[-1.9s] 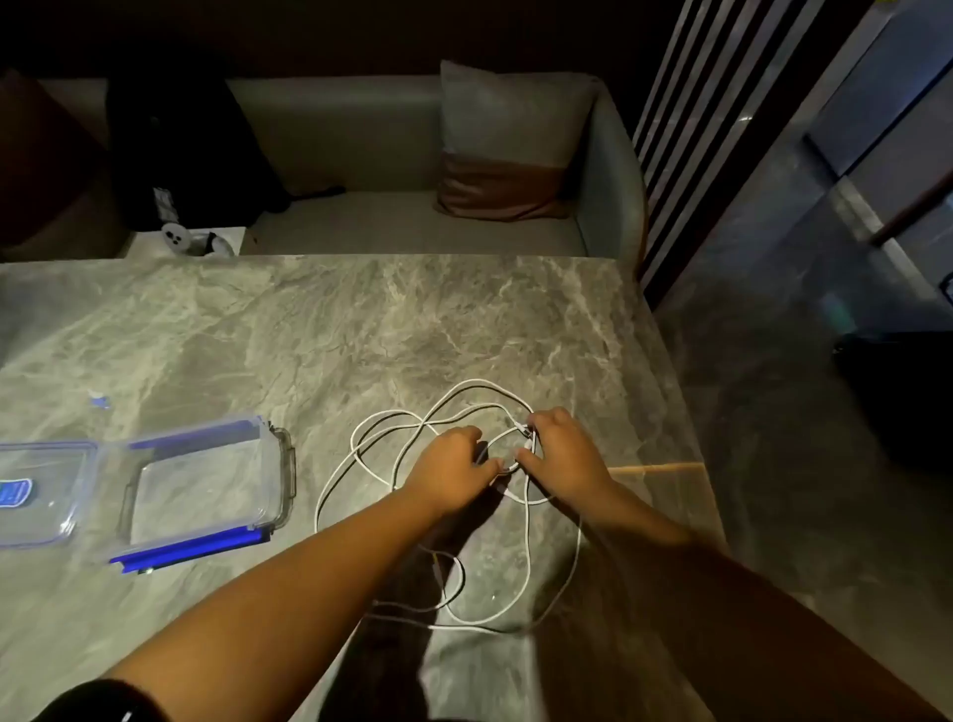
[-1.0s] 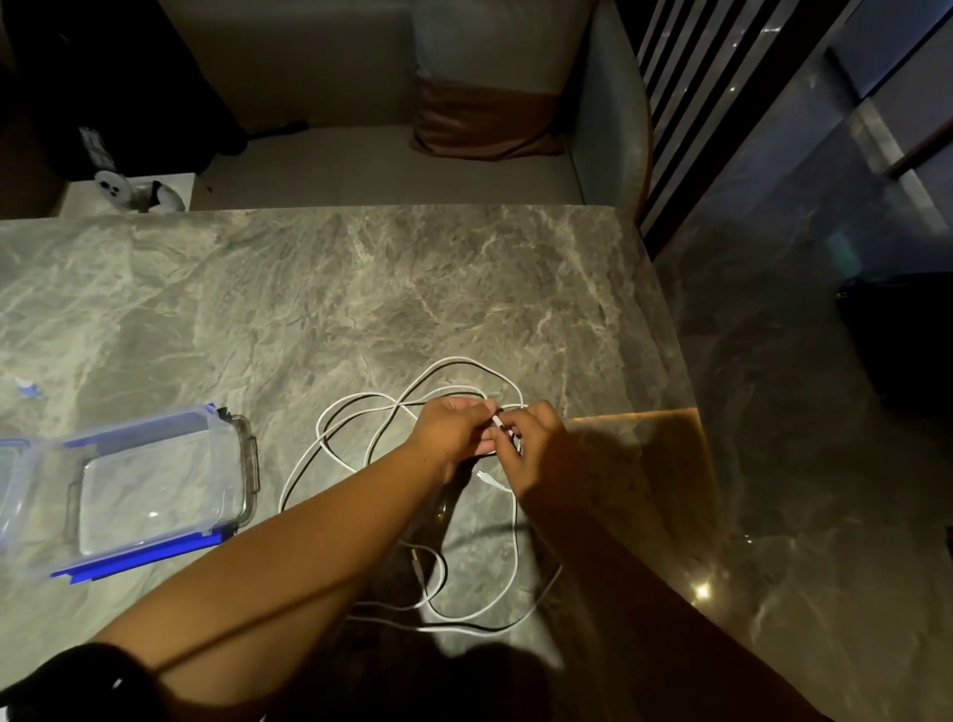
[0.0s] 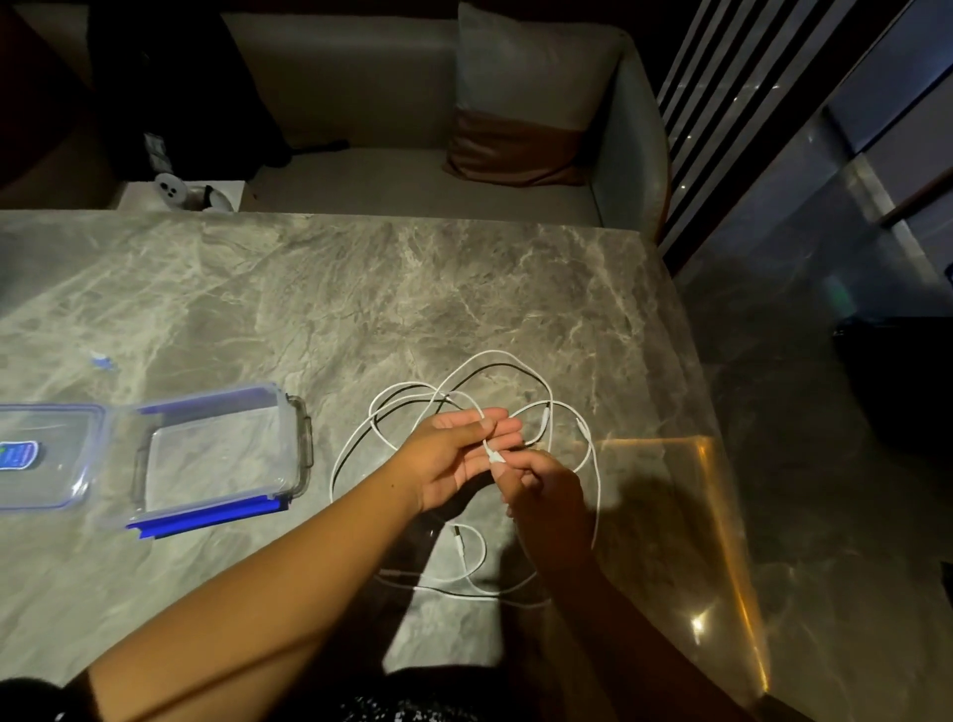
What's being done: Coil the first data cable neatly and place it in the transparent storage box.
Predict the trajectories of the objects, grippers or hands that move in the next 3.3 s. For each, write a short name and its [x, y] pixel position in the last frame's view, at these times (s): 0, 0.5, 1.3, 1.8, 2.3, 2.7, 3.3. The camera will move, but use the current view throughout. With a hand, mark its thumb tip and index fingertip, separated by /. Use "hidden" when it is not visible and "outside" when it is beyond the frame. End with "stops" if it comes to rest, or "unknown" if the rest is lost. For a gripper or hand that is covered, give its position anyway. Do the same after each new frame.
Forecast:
white data cable: [476, 405] [409, 431] [241, 489] [186, 480] [106, 425] [84, 456] [97, 418]
left hand: [494, 427]/[510, 419] [422, 470]/[447, 446] [225, 531]/[283, 507] [193, 543]/[270, 513] [167, 498]/[262, 464] [118, 571]/[255, 531] [29, 427]/[128, 333]
right hand: [497, 462]/[495, 471] [421, 518]/[415, 518] [229, 424]/[273, 443] [128, 417]/[253, 419] outside/[101, 297] outside/[55, 309] [196, 428]/[156, 487]

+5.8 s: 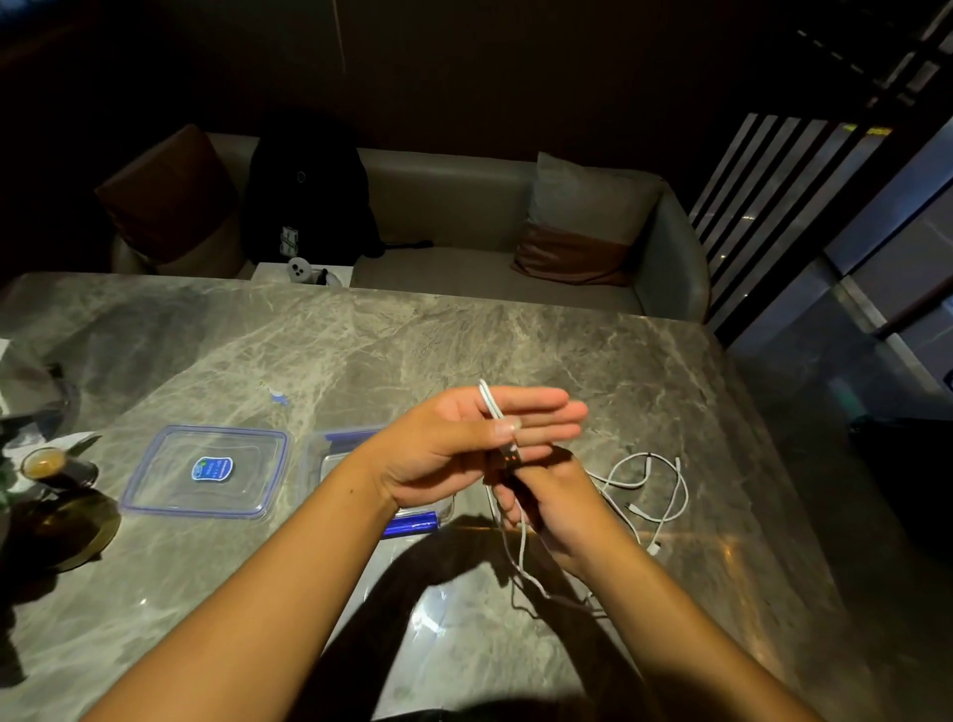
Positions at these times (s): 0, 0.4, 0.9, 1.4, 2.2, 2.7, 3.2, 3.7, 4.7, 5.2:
white data cable: [500, 432] [479, 443] [509, 455] [533, 434] [526, 428] [507, 408] [487, 396] [484, 428] [514, 423] [512, 399]
left hand: [525, 432]/[569, 399] [487, 400]/[516, 377] [522, 422]/[551, 400] [499, 423]/[524, 403] [551, 459]/[591, 443] [533, 429]/[575, 409] [508, 393]/[547, 360] [496, 418]/[523, 396] [534, 445]/[575, 433] [539, 410]/[585, 398]
right hand: [496, 451]/[482, 480] [480, 504]/[457, 493] [515, 509]/[519, 522] [551, 463]/[534, 471] [527, 331]/[522, 353] [550, 334]/[554, 350] [486, 452]/[486, 458] [495, 472]/[486, 495] [544, 316]/[535, 345] [526, 339]/[524, 370]

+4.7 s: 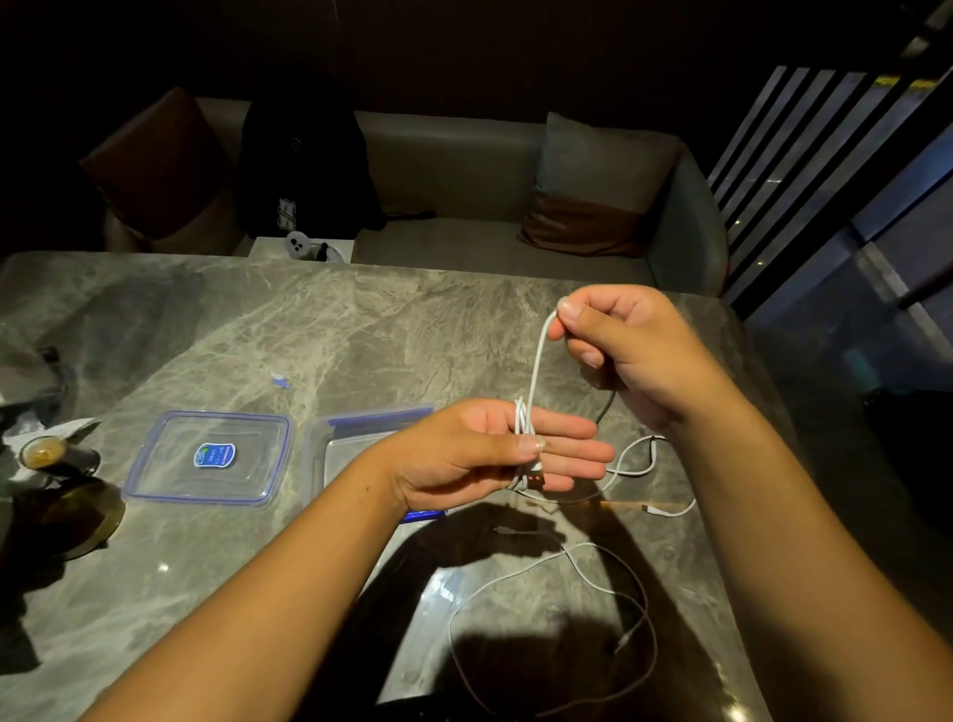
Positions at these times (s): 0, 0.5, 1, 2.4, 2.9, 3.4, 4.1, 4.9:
white data cable: [526, 420] [524, 394] [502, 388] [523, 407] [516, 407] [489, 392] [482, 414] [526, 419]
left hand: [547, 444]/[592, 429] [554, 409]/[604, 393] [522, 374]/[567, 347] [545, 426]/[576, 403] [538, 416]/[585, 402] [505, 377]/[547, 353] [494, 409]/[521, 379] [536, 448]/[573, 426]
right hand: [558, 301]/[549, 334] [538, 326]/[536, 360] [499, 437]/[489, 457] [533, 309]/[530, 344] [519, 343]/[526, 372] [492, 443]/[488, 450] [528, 452]/[535, 476] [524, 380]/[549, 398]

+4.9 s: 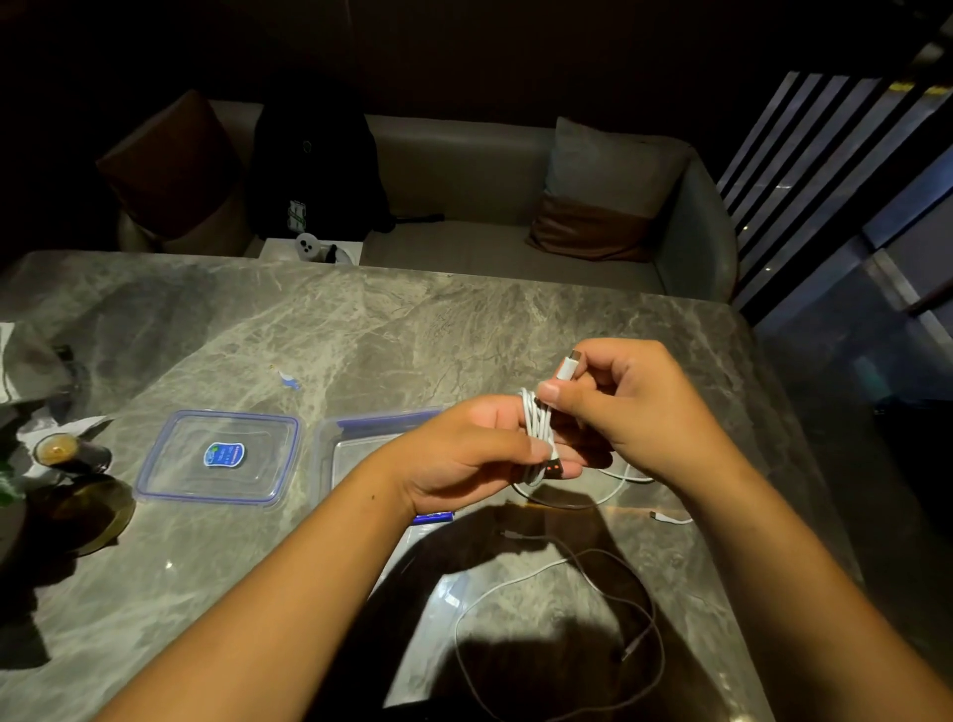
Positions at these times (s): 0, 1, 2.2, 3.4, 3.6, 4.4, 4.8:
white data cable: [539, 424] [534, 439] [523, 441] [509, 426] [510, 423] [446, 455] [386, 454]
left hand: [548, 453]/[586, 432] [542, 403]/[591, 443] [520, 404]/[530, 416] [500, 388]/[501, 400] [495, 388]/[512, 396] [435, 427]/[448, 431] [355, 454]/[371, 455]
right hand: [538, 385]/[562, 404] [532, 386]/[518, 399] [545, 390]/[576, 395] [526, 410]/[533, 401] [543, 406]/[540, 402] [471, 439]/[462, 443] [414, 447]/[408, 450]

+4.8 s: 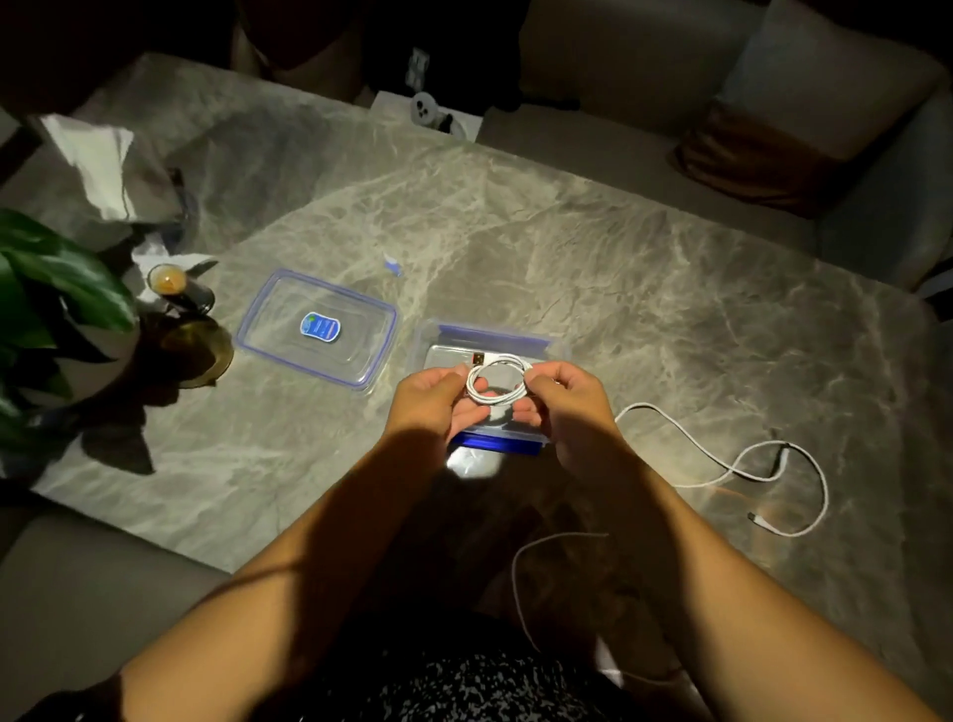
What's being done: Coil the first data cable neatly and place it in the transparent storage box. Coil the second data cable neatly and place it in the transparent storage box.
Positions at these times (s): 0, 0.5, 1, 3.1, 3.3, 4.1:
white data cable: [497, 380] [480, 359] [477, 364] hidden [465, 351] [456, 353]
left hand: [464, 370]/[480, 375] [462, 366]/[461, 358] [463, 363]/[444, 375] unknown
right hand: [529, 380]/[523, 382] [501, 383]/[487, 383] [497, 367]/[496, 375] unknown

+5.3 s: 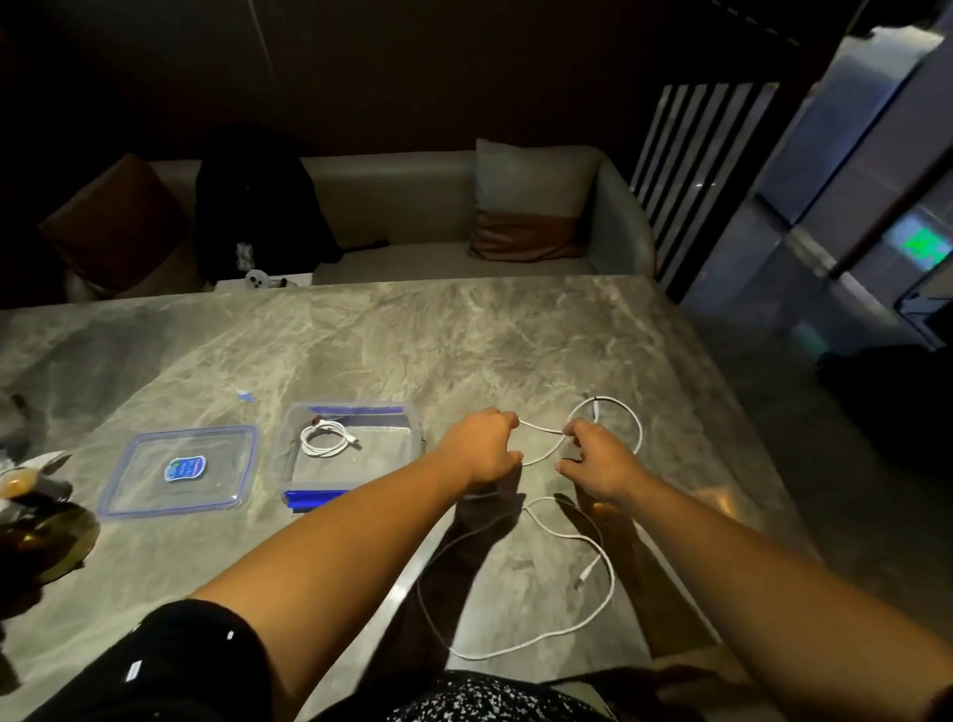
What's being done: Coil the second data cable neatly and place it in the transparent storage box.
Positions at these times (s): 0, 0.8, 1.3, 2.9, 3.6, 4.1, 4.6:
white data cable: [573, 429] [555, 434] [548, 441] [575, 359] [520, 344] [503, 361] [489, 392]
left hand: [520, 452]/[512, 419] [627, 466]/[618, 452] [640, 468]/[624, 459] [565, 386]/[598, 366] [507, 380]/[546, 362] [508, 383]/[569, 352] [480, 338]/[530, 292]
right hand: [555, 464]/[565, 433] [648, 463]/[639, 440] [645, 442]/[637, 430] [579, 334]/[595, 327] [514, 322]/[533, 313] [493, 299]/[501, 298] [474, 361]/[467, 375]

